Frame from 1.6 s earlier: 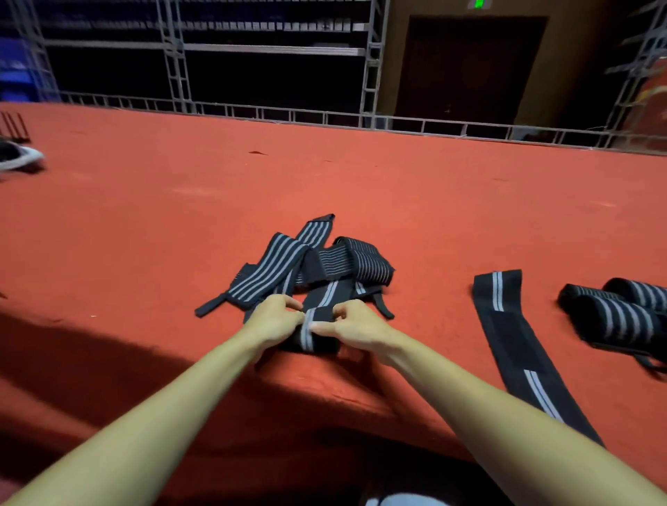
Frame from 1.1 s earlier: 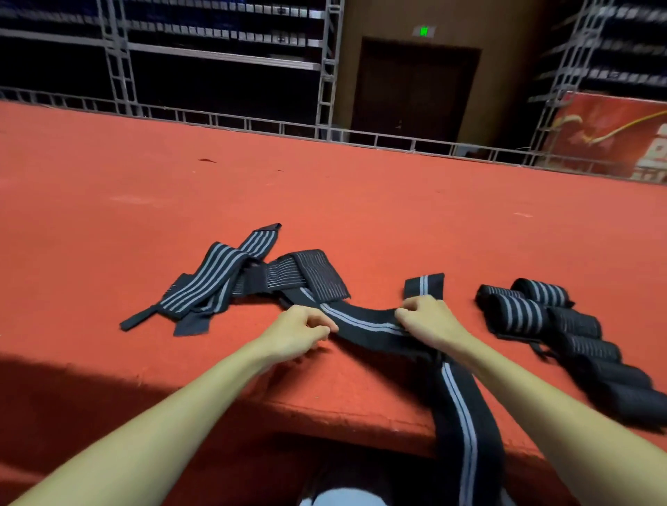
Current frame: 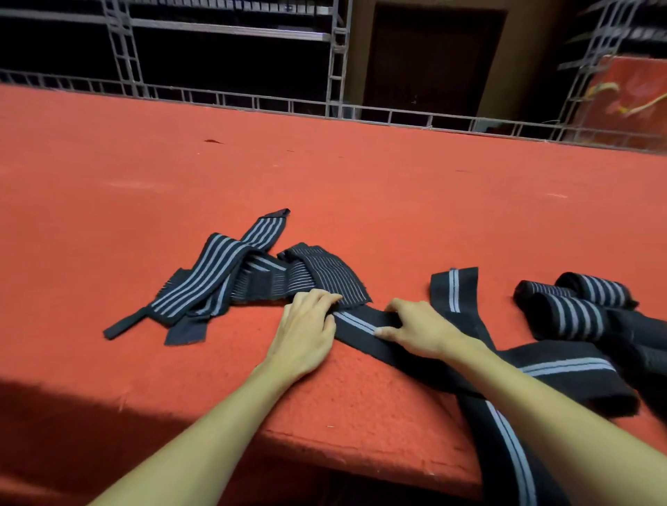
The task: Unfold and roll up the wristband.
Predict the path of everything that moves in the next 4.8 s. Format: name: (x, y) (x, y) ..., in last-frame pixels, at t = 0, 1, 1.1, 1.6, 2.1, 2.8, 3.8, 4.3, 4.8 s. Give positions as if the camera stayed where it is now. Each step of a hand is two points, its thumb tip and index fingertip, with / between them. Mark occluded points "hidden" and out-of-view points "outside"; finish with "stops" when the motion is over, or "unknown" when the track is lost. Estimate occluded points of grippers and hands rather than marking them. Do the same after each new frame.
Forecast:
black wrist wrap with double grey stripe: (459, 365) (486, 378) (477, 375) (525, 467) (524, 373) (583, 429) (410, 342) (408, 344) (410, 330)
left hand: (330, 310)/(341, 290) (424, 347)/(443, 332) (414, 337)/(434, 321) (476, 250)/(467, 284) (512, 199)/(516, 196) (536, 214)/(544, 207) (392, 271)/(408, 265) (406, 277)/(407, 255) (399, 271)/(399, 250)
right hand: (373, 330)/(386, 318) (572, 376)/(553, 346) (560, 386)/(540, 348) (560, 285)/(562, 275) (563, 191)/(594, 166) (537, 202)/(526, 178) (430, 279)/(415, 265) (416, 280)/(415, 276) (420, 237)/(425, 238)

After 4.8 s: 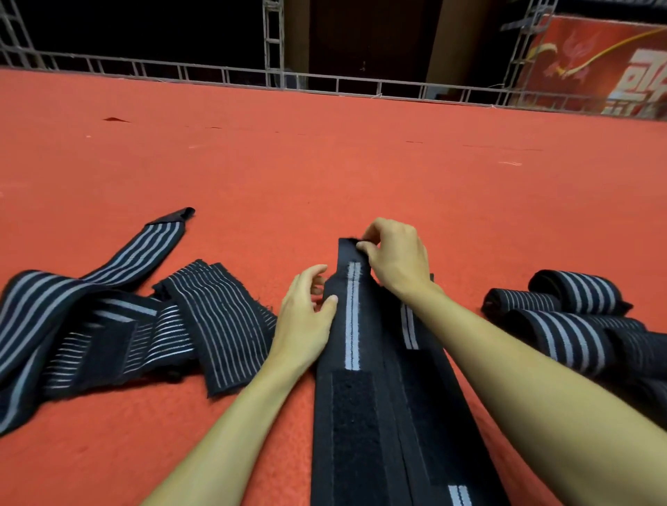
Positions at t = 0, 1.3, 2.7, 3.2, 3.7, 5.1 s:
black wrist wrap with double grey stripe: (352, 381) (351, 416) (323, 440) (325, 440) (352, 484) (386, 402)
black wrist wrap with double grey stripe: (438, 402) (428, 376) (371, 395) (370, 390) (376, 343) (363, 396)
left hand: (332, 295)/(331, 264) (383, 309)/(387, 303) (313, 289)/(318, 291) (324, 296)/(340, 297) (383, 223)/(371, 251) (366, 309)/(376, 297)
right hand: (361, 240)/(367, 241) (399, 261)/(397, 262) (354, 293)/(364, 293) (355, 293)/(360, 293) (407, 224)/(410, 237) (397, 314)/(397, 306)

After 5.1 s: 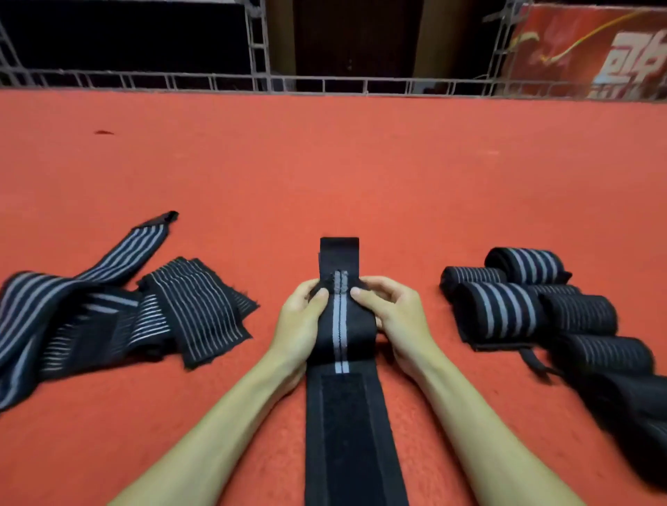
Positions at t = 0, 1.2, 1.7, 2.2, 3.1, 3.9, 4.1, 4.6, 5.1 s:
black wrist wrap with double grey stripe: (344, 370) (341, 355) (349, 348) (344, 320) (344, 309) (343, 299) (342, 296) (341, 304) (346, 302)
black wrist wrap with double grey stripe: (347, 381) (347, 390) (355, 393) (350, 385) (351, 385) (349, 382) (349, 384) (347, 394) (348, 391)
left hand: (325, 291)/(335, 280) (340, 316)/(323, 264) (349, 307)/(346, 289) (344, 296)/(328, 281) (347, 305)/(334, 280) (340, 289)/(326, 270) (343, 297)/(329, 277) (334, 321)/(337, 286) (341, 287)/(333, 281)
right hand: (351, 292)/(350, 286) (353, 273)/(350, 276) (348, 288)/(357, 281) (343, 311)/(356, 270) (356, 279)/(344, 282) (346, 293)/(354, 267) (346, 302)/(354, 267) (357, 276)/(347, 299) (352, 293)/(353, 271)

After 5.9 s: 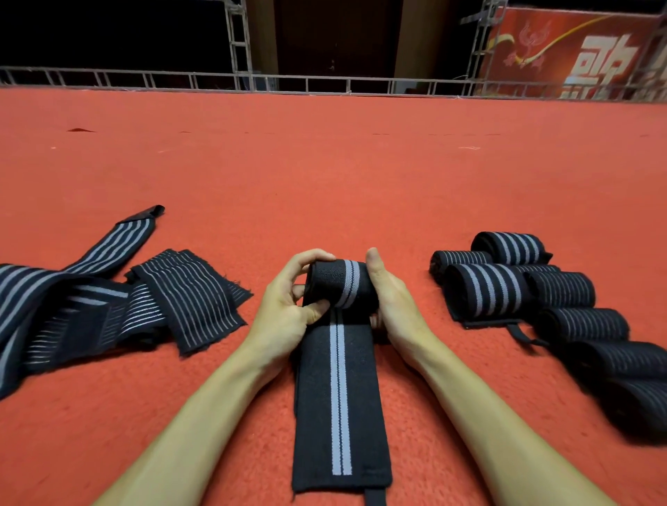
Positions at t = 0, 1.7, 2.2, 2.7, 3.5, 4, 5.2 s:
black wrist wrap with double grey stripe: (340, 287) (341, 285) (349, 294) (358, 302) (512, 333) (520, 330) (520, 330)
black wrist wrap with double grey stripe: (340, 360) (343, 317) hidden hidden hidden hidden hidden
black pinstriped elastic wrap: (194, 299) (194, 299) (194, 299) (194, 299) (194, 299) (194, 299) (269, 321)
left hand: (326, 311)/(337, 263) (335, 264)/(330, 258) unknown
right hand: (365, 246)/(339, 282) (347, 274)/(353, 244) unknown

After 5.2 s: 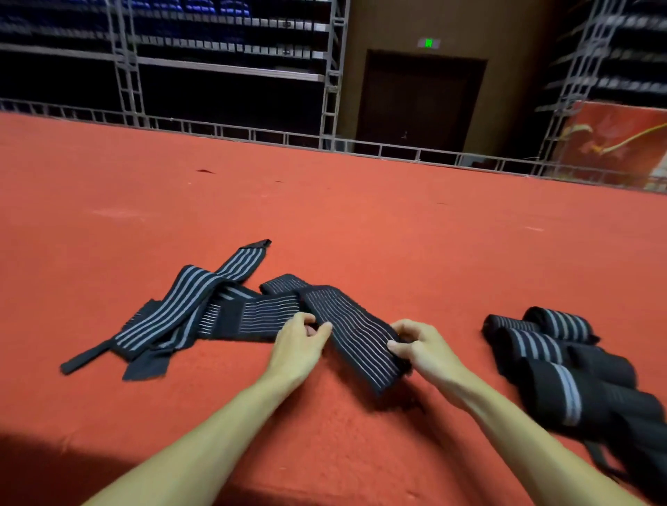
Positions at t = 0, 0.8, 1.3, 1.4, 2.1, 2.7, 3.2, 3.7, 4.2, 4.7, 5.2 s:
black pinstriped elastic wrap: (354, 336) (407, 429) (389, 404) (384, 404) (400, 405) (552, 366) (453, 424) (421, 424) (425, 428) (436, 433) (436, 433)
black pinstriped elastic wrap: (250, 317) (250, 317) (250, 317) (250, 317) (250, 317) (250, 317) (250, 317) (250, 317) (250, 317) (268, 311) (268, 320)
left hand: (330, 323)/(319, 322) (334, 347)/(339, 352) (301, 329)/(307, 321) (299, 331)/(305, 321) (318, 333)/(317, 326) (529, 333)/(526, 320) (448, 362)/(446, 359) (410, 347)/(402, 331) (404, 354)/(403, 341) (236, 324)/(247, 318) (250, 323)/(250, 312)
right hand: (390, 346)/(380, 343) (424, 358)/(429, 371) (324, 309)/(320, 306) (317, 307)/(312, 307) (396, 303)/(395, 280) (549, 212)/(531, 195) (475, 291)/(477, 283) (426, 318)/(424, 316) (412, 328)/(407, 319) (289, 307)/(289, 296) (287, 297)/(293, 297)

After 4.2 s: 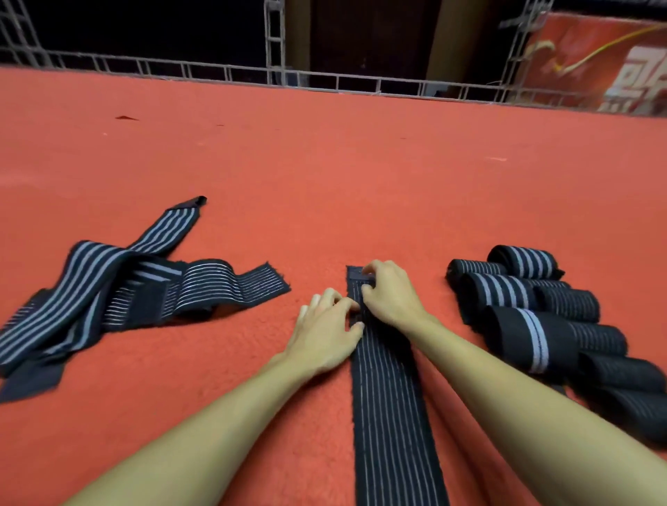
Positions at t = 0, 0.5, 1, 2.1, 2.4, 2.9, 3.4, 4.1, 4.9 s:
black pinstriped elastic wrap: (188, 292) (206, 289) (206, 299) (318, 321) (324, 323) (345, 325) (341, 323) (383, 456) (305, 379)
left hand: (361, 317)/(361, 301) (151, 312)/(166, 302) (172, 307)/(170, 294) (185, 310)/(186, 295) (193, 314)/(191, 308) (185, 323)/(211, 301) (247, 307)/(261, 264) (371, 314)/(398, 264) (306, 335)/(290, 302)
right hand: (370, 286)/(366, 275) (219, 282)/(221, 267) (213, 270)/(223, 268) (234, 301)/(230, 293) (213, 303)/(202, 294) (239, 309)/(226, 296) (305, 263)/(309, 224) (383, 81)/(364, 78) (319, 257)/(324, 248)

